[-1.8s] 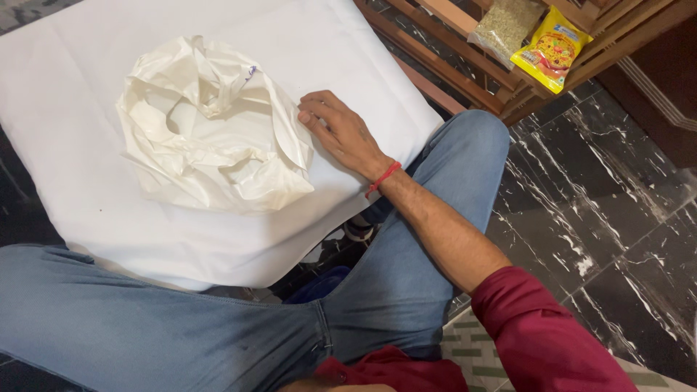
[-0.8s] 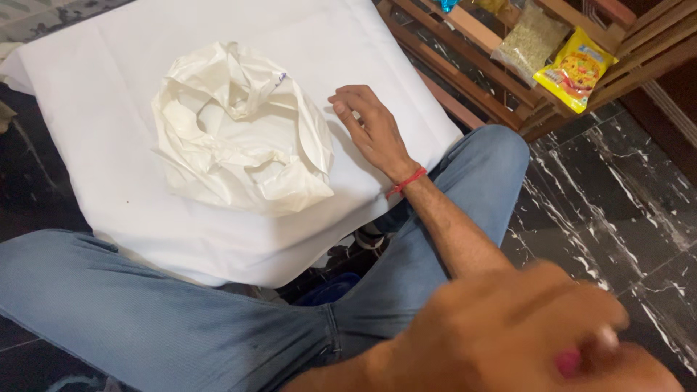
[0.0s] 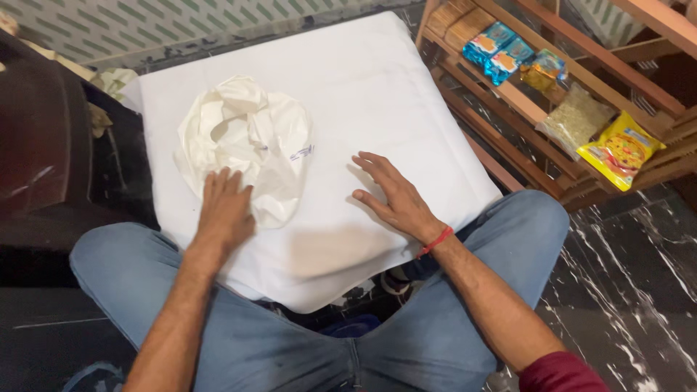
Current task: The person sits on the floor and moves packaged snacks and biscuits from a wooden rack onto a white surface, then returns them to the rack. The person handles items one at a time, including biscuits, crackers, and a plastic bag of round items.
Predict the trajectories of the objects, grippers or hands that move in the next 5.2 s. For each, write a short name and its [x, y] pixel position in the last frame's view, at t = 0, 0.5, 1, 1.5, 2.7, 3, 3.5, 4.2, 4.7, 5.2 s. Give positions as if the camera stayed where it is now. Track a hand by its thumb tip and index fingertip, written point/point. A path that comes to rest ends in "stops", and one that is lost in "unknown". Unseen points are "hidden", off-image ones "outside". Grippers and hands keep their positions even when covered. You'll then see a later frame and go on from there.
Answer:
white plastic bag: [244, 150] [227, 145] [217, 159] stops
yellow Maggi noodle packet: [621, 150] [621, 150] [621, 150] [621, 150] [615, 149] [616, 145] [626, 132] [344, 168] [322, 193] [337, 158]
left hand: [247, 221]/[249, 190] [218, 209]/[219, 174] [231, 212]/[248, 203] [298, 236]/[317, 232] [303, 242]/[327, 236] [301, 243]/[327, 236] [304, 240]/[329, 233] [306, 198]/[318, 193] [311, 201]/[314, 191] [319, 209]/[318, 194]
right hand: [352, 196]/[352, 162] [359, 187]/[362, 161] [530, 123]/[529, 115] [640, 95]/[651, 88] [611, 173]/[604, 176] [618, 166]/[610, 171] [647, 144]/[643, 140] [382, 170]/[370, 169] [338, 204]/[334, 194] [347, 168]/[340, 166]

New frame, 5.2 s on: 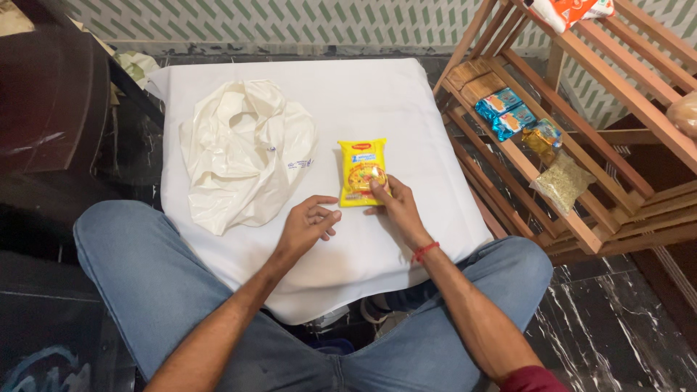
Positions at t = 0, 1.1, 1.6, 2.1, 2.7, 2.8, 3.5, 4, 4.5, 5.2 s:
yellow Maggi noodle packet: [363, 172] [350, 134] stops
clear packet of greenish seeds: [562, 181] [562, 181] [562, 181] [562, 181] [562, 181] [562, 181] [566, 166] [566, 169] [574, 169] [415, 136]
right hand: [373, 182]/[364, 180] [353, 190]/[356, 166] [359, 181]/[372, 153] [363, 180]/[381, 146] [370, 175]/[391, 143] [384, 168]/[406, 138] [541, 162]/[578, 173] [531, 169]/[589, 183] [561, 161]/[596, 179] [415, 144]/[422, 132]

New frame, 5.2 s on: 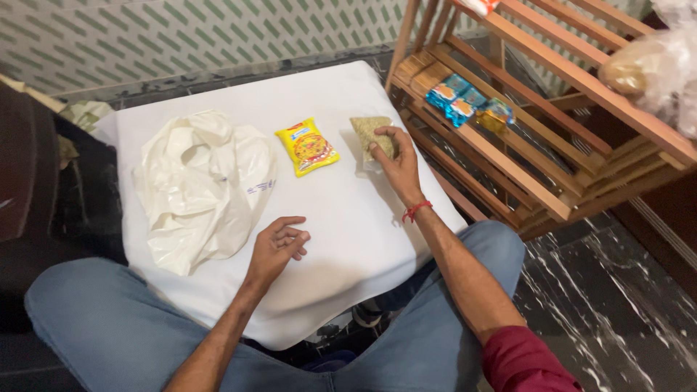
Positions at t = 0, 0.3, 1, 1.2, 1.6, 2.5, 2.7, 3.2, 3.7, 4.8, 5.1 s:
clear packet of greenish seeds: [372, 139] [357, 140] [346, 134] stops
blue and gold Good Day biscuit pack: [494, 114] [494, 114] [494, 114] [494, 114] [494, 114] [500, 116] [501, 115] [508, 119] [426, 113] [313, 186] [308, 182]
right hand: [373, 147]/[378, 134] [359, 147]/[361, 131] [331, 175]/[340, 143] [328, 173]/[337, 141] [369, 167]/[377, 131] [486, 128]/[532, 106] [489, 128]/[531, 105] [494, 127]/[527, 113] [420, 133]/[443, 106] [329, 210]/[328, 198] [326, 210]/[320, 194]

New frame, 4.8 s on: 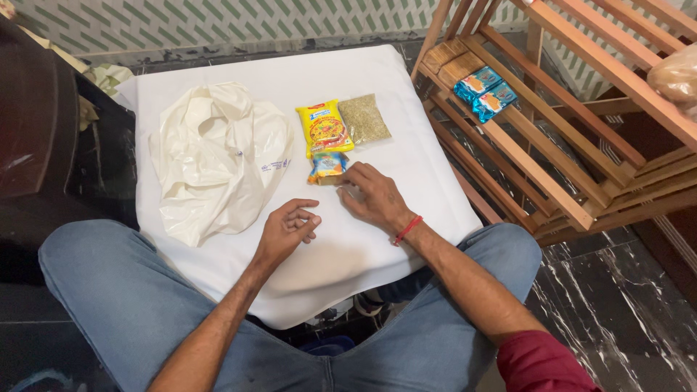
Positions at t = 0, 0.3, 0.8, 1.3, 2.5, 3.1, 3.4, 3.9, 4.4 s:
blue biscuit pack: [494, 101] [494, 101] [495, 94] [505, 93] [366, 161] [368, 160] [381, 157] stops
blue biscuit pack: [477, 85] [477, 85] [477, 85] [477, 85] [477, 85] [477, 85] [477, 85] [477, 89] [444, 108]
left hand: [317, 220]/[318, 206] [318, 220]/[317, 206] [352, 195]/[352, 179] [438, 134]/[435, 121] [357, 176]/[353, 138] [355, 176]/[351, 153] [385, 158]/[382, 132] [431, 141]/[430, 115] [428, 138]/[426, 95]
right hand: [343, 193]/[343, 181] [340, 193]/[335, 176] [481, 95]/[508, 88] [511, 89]/[517, 93] [370, 164]/[372, 158] [379, 151]/[380, 147] [467, 86]/[471, 83] [481, 88]/[501, 93] [451, 117]/[458, 107]

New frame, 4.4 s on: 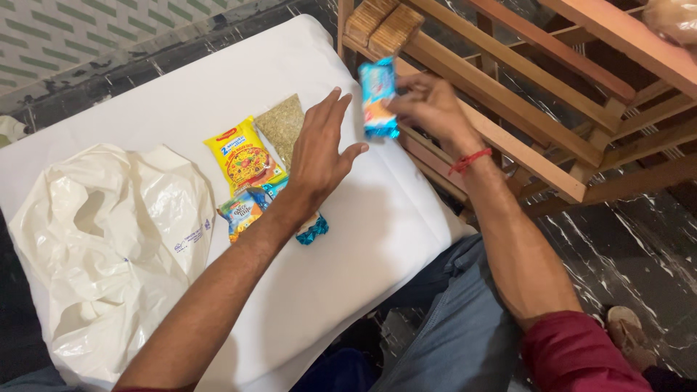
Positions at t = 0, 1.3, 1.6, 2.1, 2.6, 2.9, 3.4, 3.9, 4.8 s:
blue biscuit pack: [378, 98] [322, 185] stops
clear pack of brown crackers: [395, 30] [395, 30] [396, 34] [396, 34] [352, 101] [344, 166] [344, 168] [341, 171] [340, 165]
left hand: [365, 150]/[347, 96] [321, 229]/[305, 180] [324, 230]/[309, 179] [336, 224]/[307, 177] [332, 226]/[304, 177] [332, 226]/[303, 176] [330, 226]/[303, 177] [327, 224]/[305, 179] [379, 41]/[368, 1]
right hand: [390, 107]/[398, 86] [355, 116]/[360, 101] [397, 54]/[414, 26] [399, 40]/[396, 33] [369, 111]/[363, 104] [358, 174]/[359, 161] [354, 175]/[363, 161] [351, 179]/[362, 164] [380, 89]/[395, 76]

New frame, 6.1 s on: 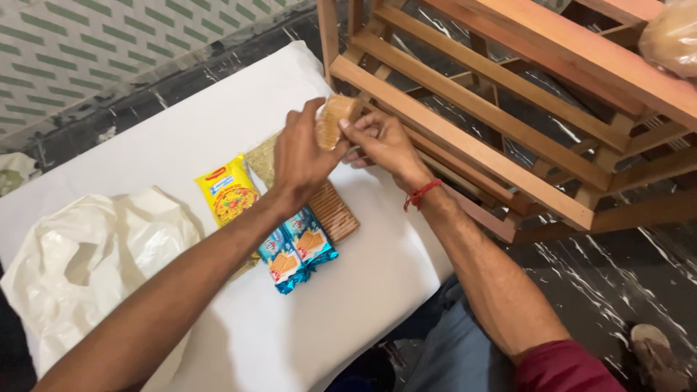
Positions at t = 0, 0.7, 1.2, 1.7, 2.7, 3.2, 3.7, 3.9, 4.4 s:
clear pack of brown crackers: [338, 120] [279, 187] [279, 176] stops
orange and white salt packet: hidden hidden outside outside [318, 43] [281, 103] [231, 113] [223, 114] [226, 80]
left hand: [345, 141]/[323, 97] [284, 208]/[272, 176] [329, 49]/outside outside unknown
right hand: [346, 124]/[356, 130] [302, 183]/[316, 179] [311, 167]/[326, 166] [317, 157]/[329, 151] stops

